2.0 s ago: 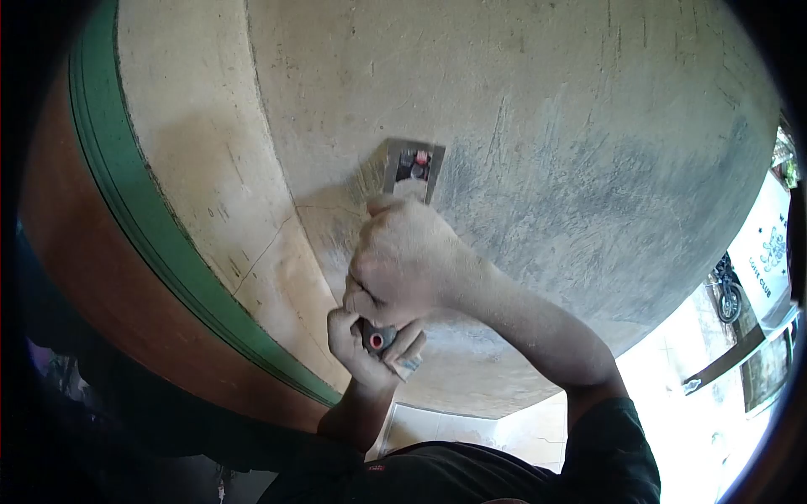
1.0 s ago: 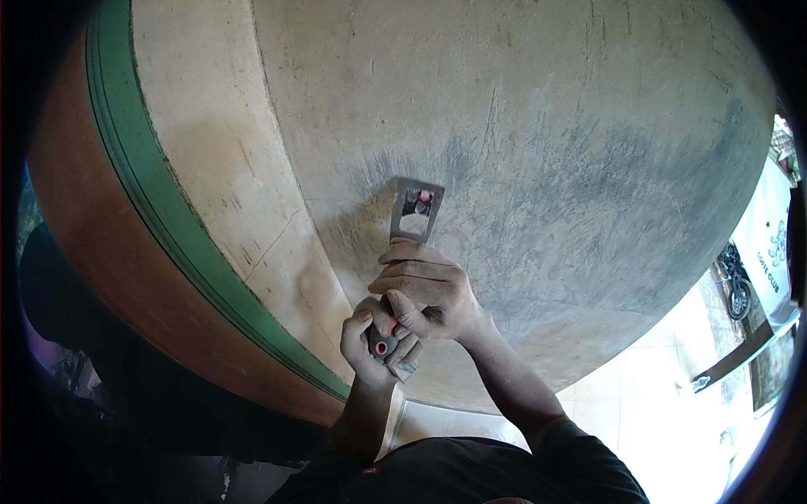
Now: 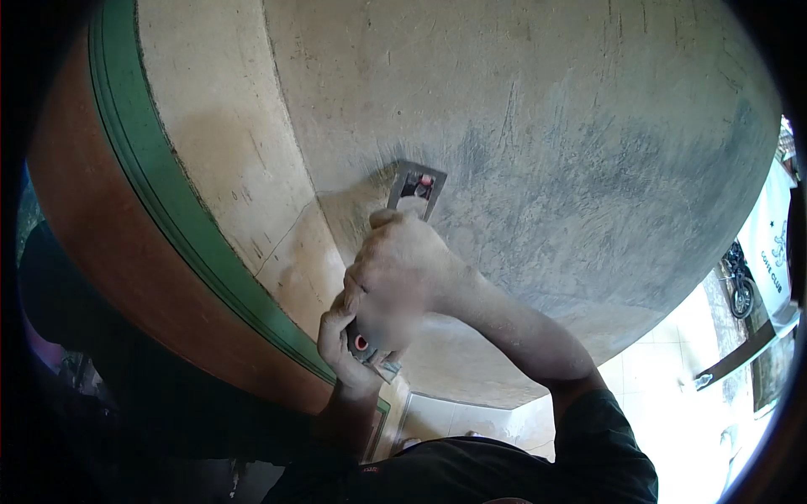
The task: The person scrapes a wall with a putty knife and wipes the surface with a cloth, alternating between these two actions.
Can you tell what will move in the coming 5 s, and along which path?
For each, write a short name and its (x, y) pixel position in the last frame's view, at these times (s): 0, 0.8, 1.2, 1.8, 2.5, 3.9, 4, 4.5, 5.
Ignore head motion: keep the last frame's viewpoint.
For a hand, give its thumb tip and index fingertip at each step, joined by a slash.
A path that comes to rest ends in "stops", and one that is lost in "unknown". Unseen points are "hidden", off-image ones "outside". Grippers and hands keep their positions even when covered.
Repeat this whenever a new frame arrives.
metal putty knife with black and red handle: (410, 209) (425, 226) (419, 194) (425, 246) (468, 345) (541, 378) (541, 381) (556, 414) (584, 391)
worn brown sanding cloth: (388, 369) (424, 354) (432, 334) (430, 342) (428, 367) (493, 398) (489, 399) (333, 153) (340, 125)
left hand: (342, 308)/(362, 323) (381, 304)/(398, 316) (379, 279)/(397, 297) (409, 327)/(423, 325) (398, 349)/(415, 341) (461, 385)/(474, 399) (460, 383)/(471, 394) (379, 181)/(354, 154) (380, 110)/(330, 117)
right hand: (363, 301)/(382, 290) (432, 229)/(417, 219) (422, 197)/(409, 200) (423, 249)/(417, 253) (440, 361)/(440, 363) (520, 386)/(532, 401) (522, 390)/(532, 406) (543, 420)/(538, 426) (571, 398)/(569, 404)

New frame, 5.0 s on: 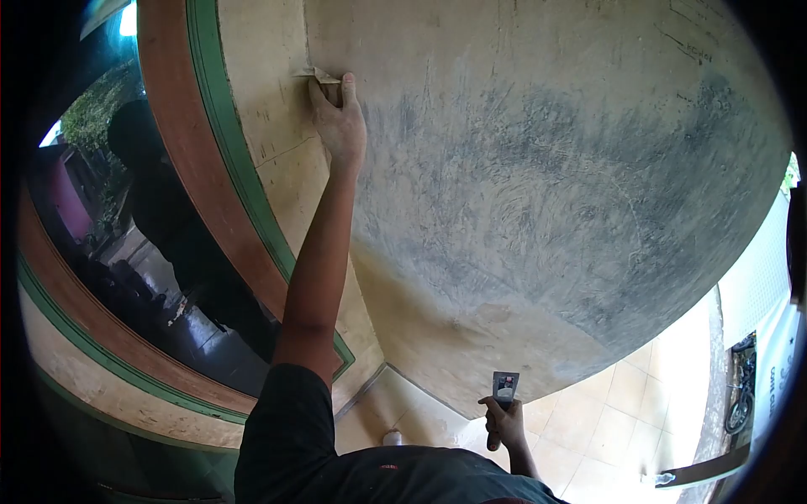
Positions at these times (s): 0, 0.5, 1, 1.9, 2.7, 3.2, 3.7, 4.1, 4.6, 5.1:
metal putty knife with black and red handle: (502, 401) (510, 402) (514, 405) (525, 431) (542, 436) (549, 447) (533, 427) (526, 418) (544, 406) (532, 407)
worn brown sanding cloth: (327, 83) (420, 154) (373, 128) (410, 173) (686, 154) (455, 285) (486, 450) (499, 472) hidden hidden
left hand: (350, 76)/(326, 78) (445, 180)/(437, 149) (394, 144)/(392, 129) (429, 183)/(426, 159) (704, 216)/(721, 181) (459, 308)/(453, 295) (478, 419)/(483, 433) (519, 457)/(512, 425) (539, 449)/(536, 436) (530, 446)/(526, 424)
right hand: (485, 400)/(481, 406) (496, 403)/(492, 408) (501, 407)/(496, 411) (513, 433)/(508, 437) (532, 438)/(527, 442) (539, 448)/(532, 452) (523, 428)/(514, 432) (511, 423)/(510, 431) (527, 416)/(529, 419) (520, 425)/(520, 410)

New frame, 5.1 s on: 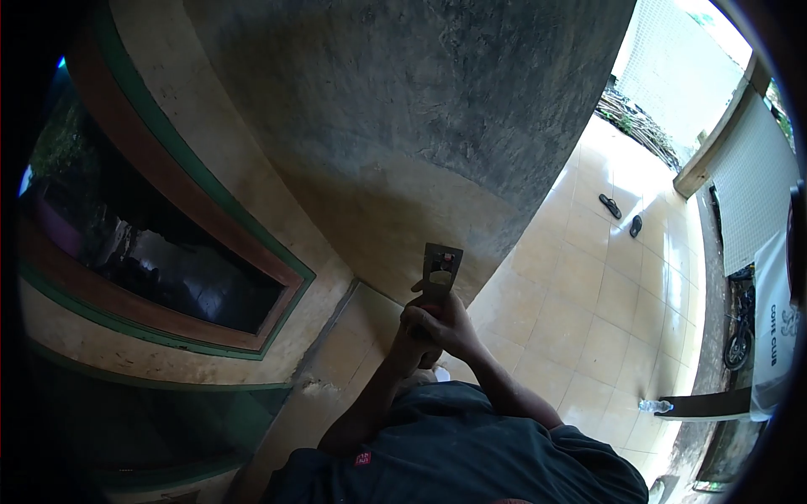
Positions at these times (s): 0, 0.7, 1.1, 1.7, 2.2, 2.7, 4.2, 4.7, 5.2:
metal putty knife with black and red handle: (435, 290) (397, 234) (393, 222) (394, 218) (395, 216) (396, 226) (391, 184) (386, 210) (393, 215)
left hand: (443, 343)/(439, 315) (410, 277)/(405, 271) (400, 269)/(400, 241) (395, 261)/(395, 233) (393, 261)/(399, 233) (391, 268)/(394, 260) (394, 229)/(397, 207) (390, 263)/(392, 252) (394, 262)/(388, 265)
right hand: (411, 310)/(417, 293) (396, 245)/(383, 245) (388, 222)/(381, 230) (385, 212)/(379, 215) (388, 211)/(380, 217) (390, 222)/(383, 231) (380, 177)/(369, 189) (380, 202)/(378, 196) (387, 209)/(383, 221)

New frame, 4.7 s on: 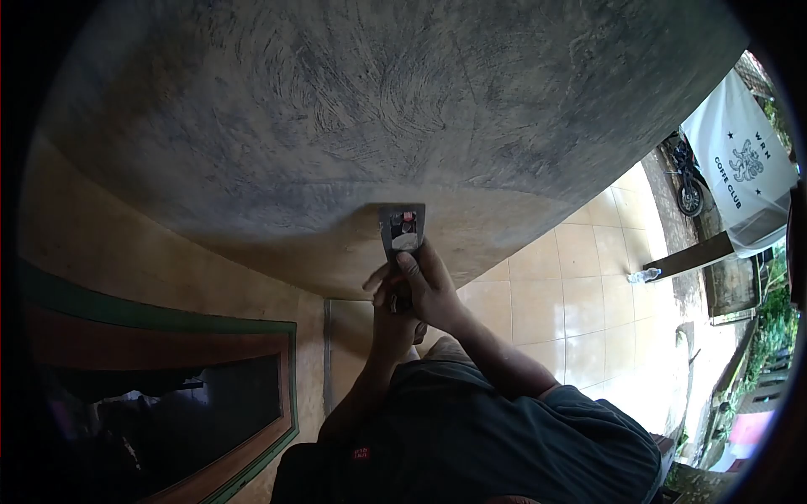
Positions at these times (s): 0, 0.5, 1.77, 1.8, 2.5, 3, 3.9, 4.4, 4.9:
metal putty knife with black and red handle: (402, 249) (406, 248) (420, 264) (420, 265) (438, 277) (441, 255) (437, 238) stops
left hand: (431, 302)/(426, 288) (427, 295)/(425, 302) (438, 310)/(433, 319) (440, 310)/(434, 320) (443, 351)/(438, 319) (440, 325)/(437, 308) (428, 313)/(424, 308) (429, 305)/(424, 304) (432, 304)/(433, 300)
right hand: (405, 249)/(392, 240) (405, 249)/(402, 263) (397, 269)/(408, 278) (396, 270)/(408, 280) (430, 287)/(423, 293) (439, 261)/(432, 261) (432, 239)/(427, 249) stops

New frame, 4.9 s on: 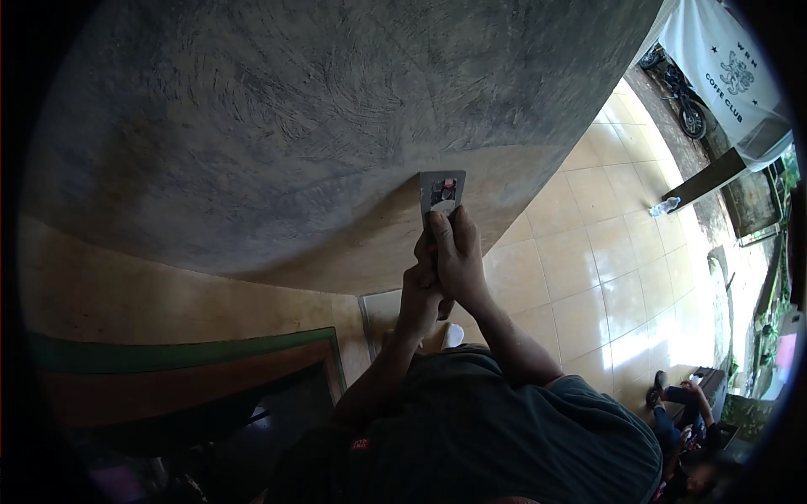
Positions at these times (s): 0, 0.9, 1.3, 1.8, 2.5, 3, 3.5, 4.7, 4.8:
metal putty knife with black and red handle: (441, 212) (433, 231) (430, 227) (430, 228) (434, 229) (429, 237) (429, 238) (452, 281) (445, 265)
left hand: (450, 277)/(450, 273) (445, 282)/(442, 281) (445, 276)/(444, 276) (440, 274)/(442, 275) (432, 259)/(444, 270) (434, 272)/(441, 278) (444, 278)/(444, 290) (468, 332)/(462, 330) (467, 311)/(462, 310)
right hand: (435, 211)/(434, 224) (408, 234)/(424, 219) (408, 231)/(422, 218) (409, 233)/(419, 221) (414, 229)/(421, 223) (411, 237)/(417, 234) (411, 240)/(418, 237) (436, 294)/(442, 278) (429, 276)/(433, 260)

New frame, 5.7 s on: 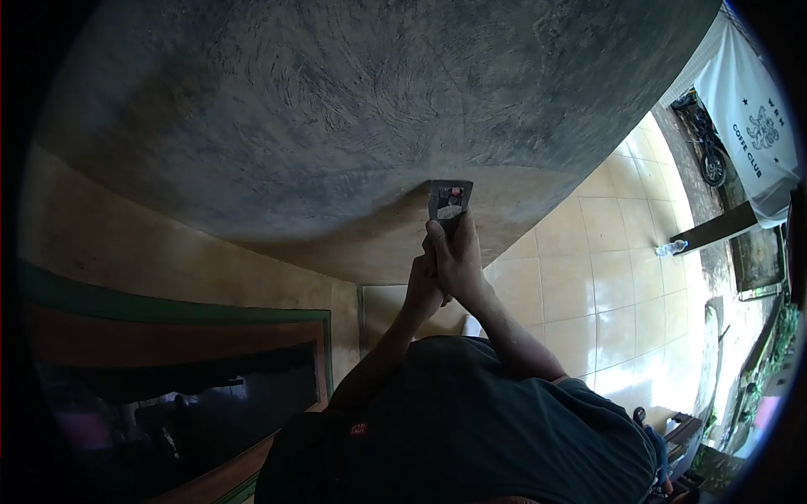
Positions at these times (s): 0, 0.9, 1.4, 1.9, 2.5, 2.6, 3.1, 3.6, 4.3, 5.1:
metal putty knife with black and red handle: (448, 222) (446, 225) (445, 232) (459, 215) (456, 225) (460, 215) (453, 205) (445, 226) (439, 234) (443, 245)
left hand: (444, 250)/(453, 259) (449, 268)/(446, 258) (449, 272)/(448, 284) (458, 261)/(455, 250) (457, 264)/(455, 277) (460, 262)/(456, 276) (455, 251)/(455, 248) (447, 273)/(445, 251) (446, 261)/(447, 259) (451, 276)/(452, 263)
right hand: (430, 224)/(439, 214) (424, 225)/(432, 224) (426, 229)/(434, 230) (438, 212)/(445, 216) (440, 219)/(447, 225) (439, 212)/(448, 213) (431, 203)/(440, 200) (426, 226)/(432, 225) (428, 244)/(429, 229) (437, 261)/(430, 253)

